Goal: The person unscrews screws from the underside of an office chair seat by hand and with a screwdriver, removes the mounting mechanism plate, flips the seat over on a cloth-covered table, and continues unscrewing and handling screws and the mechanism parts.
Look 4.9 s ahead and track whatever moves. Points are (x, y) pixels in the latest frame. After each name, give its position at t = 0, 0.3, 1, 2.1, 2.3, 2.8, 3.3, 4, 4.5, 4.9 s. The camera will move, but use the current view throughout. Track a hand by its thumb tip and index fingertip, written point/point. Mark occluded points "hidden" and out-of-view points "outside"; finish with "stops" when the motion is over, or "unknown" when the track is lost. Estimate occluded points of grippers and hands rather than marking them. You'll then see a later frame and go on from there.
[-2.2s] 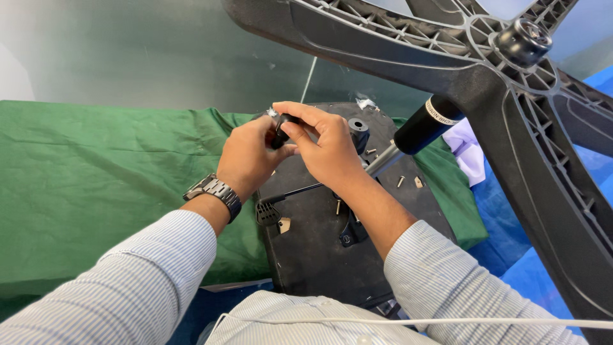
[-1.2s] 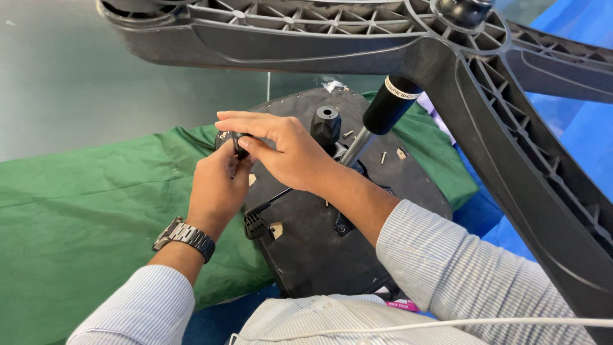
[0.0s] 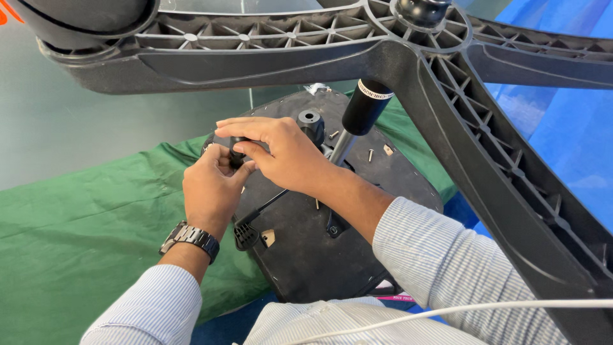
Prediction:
black-handled screwdriver: (238, 153) (233, 154) (231, 155) (232, 149) (230, 152) (230, 159) (227, 158) (228, 159) (222, 165) (248, 160)
left hand: (253, 164)/(235, 162) (246, 162)/(239, 160) (249, 165)/(238, 161) (249, 158)/(229, 158) (250, 158)/(231, 149) (249, 166)/(229, 160) (241, 198)/(222, 172) (240, 203)/(230, 185) (236, 187)/(233, 186) (238, 181)/(229, 189)
right hand: (239, 148)/(218, 131) (236, 148)/(209, 131) (234, 150)/(210, 128) (232, 149)/(212, 121) (236, 151)/(211, 129) (221, 154)/(204, 136) (230, 146)/(205, 123) (230, 138)/(210, 121) (224, 165)/(200, 137) (255, 146)/(247, 110)

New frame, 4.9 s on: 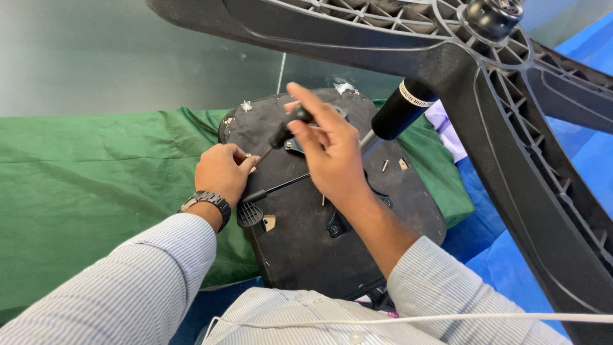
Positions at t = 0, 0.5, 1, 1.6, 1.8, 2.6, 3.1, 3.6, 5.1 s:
black-handled screwdriver: (281, 137) (333, 177) (328, 212) (356, 215) (377, 229) (418, 263) (428, 261) (418, 264) (312, 188)
silver screw: (249, 159) (287, 188) (290, 198) (295, 215) stops
left hand: (256, 159)/(245, 164) (297, 194)/(292, 187) (300, 215)/(293, 216) (257, 157)/(251, 154) (237, 173)/(215, 170) (248, 170)/(243, 179) (249, 176)/(245, 182) (249, 185)/(251, 191) (290, 183)/(285, 177)
right hand: (291, 125)/(292, 87) (328, 164)/(320, 147) (313, 216)/(314, 192) (336, 219)/(349, 190) (360, 228)/(371, 221) (382, 253)/(401, 264) (395, 247)/(413, 257) (396, 247)/(408, 260) (314, 200)/(319, 182)

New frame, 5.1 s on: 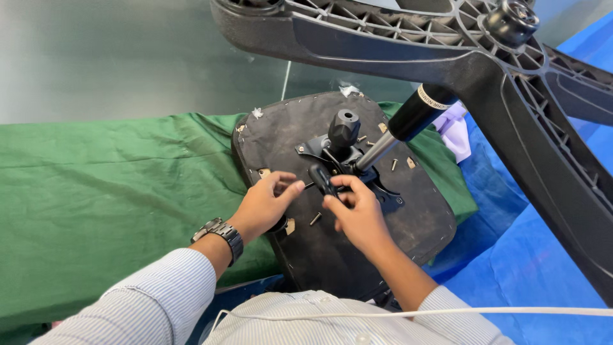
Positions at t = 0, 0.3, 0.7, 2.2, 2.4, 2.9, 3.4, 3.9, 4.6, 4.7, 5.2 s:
black-handled screwdriver: (328, 189) (338, 222) (296, 192) (262, 188) stops
black office chair with star base: (345, 187) (345, 187) (345, 187) (360, 160) (359, 161) (348, 160) (339, 157) (297, 157) (274, 162) (274, 162) (271, 169)
left hand: (302, 184)/(297, 178) (297, 191)/(296, 188) (274, 179)/(275, 175) (284, 121)/(265, 140) (283, 121)/(267, 139) (272, 133)/(252, 146) (257, 139)/(239, 151) (205, 158)/(191, 179) (177, 178)/(168, 203) (178, 177)/(170, 203) (181, 184)/(179, 205)
right hand: (327, 200)/(331, 182) (335, 231)/(334, 209) (318, 218)/(308, 194) (395, 214)/(406, 219) (393, 216)/(406, 217) (394, 214)/(399, 212) (391, 212)/(393, 209) (358, 196)/(359, 194) (340, 189)/(341, 187) (340, 189)/(341, 187) (333, 192)/(340, 194)

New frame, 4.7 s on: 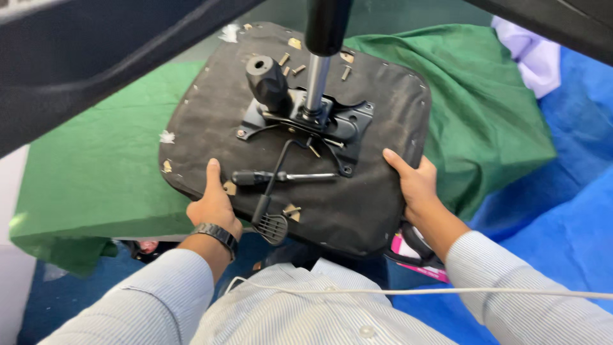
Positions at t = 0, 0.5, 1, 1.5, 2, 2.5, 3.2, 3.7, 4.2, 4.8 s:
black-handled screwdriver: (278, 177) (278, 177) (278, 177) (278, 177) (278, 177) (278, 177) (278, 177) (321, 161) (302, 167) (251, 141)
black office chair with star base: (301, 136) (303, 141) (297, 144) (305, 153) (294, 151) (293, 140) (310, 114) (337, 122) (339, 127) (348, 132)
left hand: (210, 160)/(213, 183) (219, 163)/(224, 181) (227, 176)/(215, 176) (261, 204)/(230, 167) (266, 219)/(250, 175) (261, 216)/(253, 172) (262, 196)/(255, 169) (250, 189)/(244, 169) (262, 190)/(243, 159) (251, 199)/(230, 168)
right hand: (390, 153)/(393, 149) (382, 156)/(394, 155) (355, 161)/(386, 137) (281, 95)/(242, 86) outside/(258, 15) (393, 28)/(356, 22) (431, 41)/(371, 56) (305, 179)/(300, 153) (290, 181)/(284, 160) (254, 150)/(256, 117)

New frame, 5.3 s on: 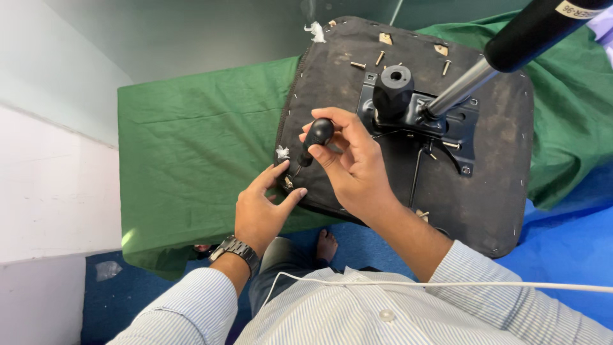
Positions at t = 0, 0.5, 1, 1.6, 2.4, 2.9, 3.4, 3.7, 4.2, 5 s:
black-handled screwdriver: (311, 147) (287, 163) (284, 177) (281, 174) (286, 171) (289, 173) (289, 171) (289, 178) (288, 177) (287, 173)
left hand: (303, 191)/(286, 161) (293, 186)/(288, 177) (288, 184)/(283, 183) (287, 185)/(284, 179) (291, 183)/(285, 174) (291, 182)/(284, 181) (297, 184)/(290, 175) (295, 185)/(287, 165) (296, 186)/(285, 172) (300, 188)/(290, 184)
right hand: (311, 148)/(315, 115) (288, 167)/(273, 138) (275, 183)/(264, 165) (276, 186)/(261, 166) (281, 179)/(275, 158) (289, 176)/(277, 156) (295, 174)/(283, 158) (287, 184)/(282, 173) (283, 183)/(281, 165) (287, 179)/(273, 154)

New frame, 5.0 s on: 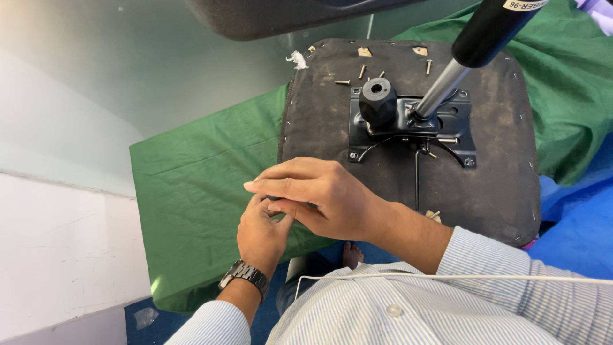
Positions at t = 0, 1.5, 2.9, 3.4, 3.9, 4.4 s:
black-handled screwdriver: (275, 200) (281, 195) (287, 189) (283, 191) stops
left hand: (296, 210)/(286, 208) (290, 211)/(281, 201) (289, 200)/(283, 193) (287, 196)/(278, 190) stops
right hand: (269, 210)/(250, 189) (280, 208)/(262, 188) (285, 198)/(266, 179) (278, 200)/(262, 176) stops

